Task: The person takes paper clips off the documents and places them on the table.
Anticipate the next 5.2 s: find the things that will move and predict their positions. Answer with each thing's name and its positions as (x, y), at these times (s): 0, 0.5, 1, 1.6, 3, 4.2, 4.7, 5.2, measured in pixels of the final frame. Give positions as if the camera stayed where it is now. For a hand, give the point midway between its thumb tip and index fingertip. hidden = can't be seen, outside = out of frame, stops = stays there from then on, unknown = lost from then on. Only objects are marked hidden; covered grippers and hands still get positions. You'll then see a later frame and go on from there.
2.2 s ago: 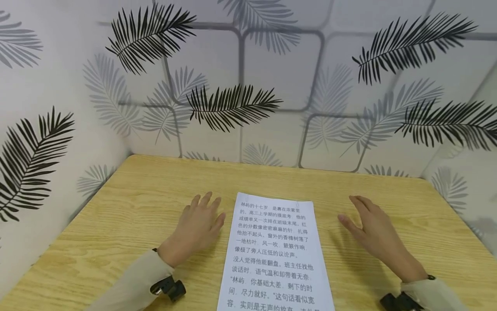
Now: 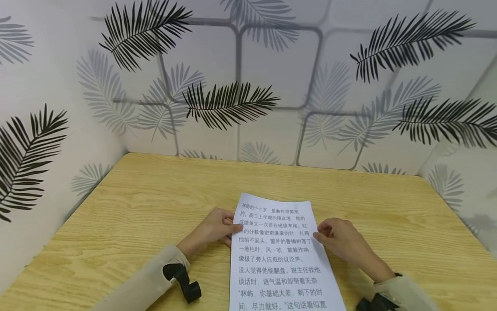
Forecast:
white printed document sheets: (281, 257) (279, 250) (278, 243) (276, 238) (275, 241) stops
small paper clip: (297, 206) (300, 189) (304, 175) (304, 167) (307, 173) hidden hidden hidden
left hand: (247, 219) (244, 210) (243, 200) (240, 195) stops
right hand: (311, 228) (316, 216) (323, 201) (325, 189) (324, 180) (308, 170) stops

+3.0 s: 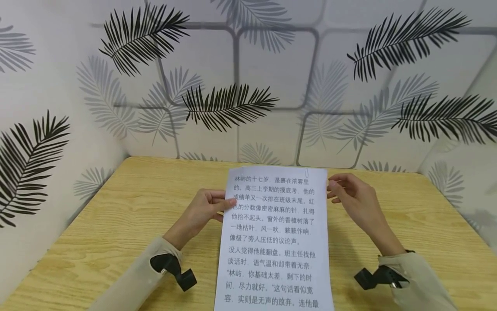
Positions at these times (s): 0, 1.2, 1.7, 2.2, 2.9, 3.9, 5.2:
small paper clip: (306, 173) hidden hidden hidden hidden hidden (321, 170)
right hand: (323, 179) (307, 170) (306, 173) (305, 170) (307, 170) (308, 174) (314, 170)

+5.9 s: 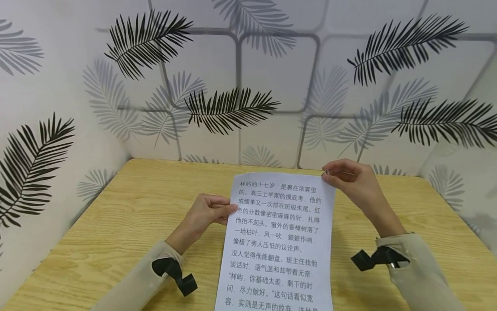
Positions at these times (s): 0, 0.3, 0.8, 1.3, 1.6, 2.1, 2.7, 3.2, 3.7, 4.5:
small paper clip: (326, 173) (328, 172) (332, 171) (337, 169) (341, 171) (344, 181) (348, 198) (348, 211) (348, 221) (346, 228)
right hand: (318, 172) (319, 172) (322, 171) (327, 170) (331, 172) (336, 181) (341, 195) (340, 206) (340, 214) (338, 219)

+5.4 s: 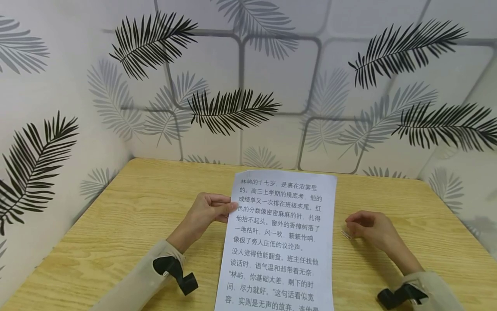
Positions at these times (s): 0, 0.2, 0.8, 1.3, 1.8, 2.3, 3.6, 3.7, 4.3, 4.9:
left hand: (241, 201) (241, 201) (241, 201) (241, 201) (241, 201) (242, 202) (248, 189) (248, 193) stops
right hand: (340, 217) (338, 212) (323, 211) (320, 217) (321, 217) (322, 215) (321, 218) (322, 217) (329, 199) (309, 168)

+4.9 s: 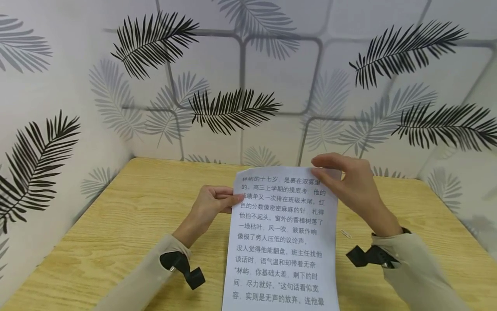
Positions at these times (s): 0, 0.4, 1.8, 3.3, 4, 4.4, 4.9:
small paper clip: (252, 173) hidden hidden (320, 144) (344, 159) (344, 176) (346, 207)
right hand: (310, 167) (275, 169) (249, 175) (315, 146) (338, 161) (338, 177) (341, 203)

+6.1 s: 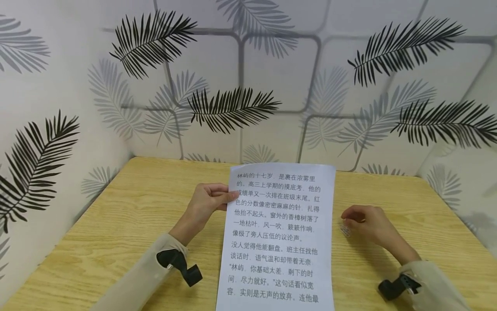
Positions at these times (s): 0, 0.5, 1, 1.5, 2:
white printed document sheets: (278, 238) (278, 239) (280, 240) (283, 240) (279, 249)
left hand: (241, 191) (241, 191) (244, 193) (241, 208) (240, 215)
right hand: (336, 214) (326, 207) (321, 220) (321, 219) (315, 223)

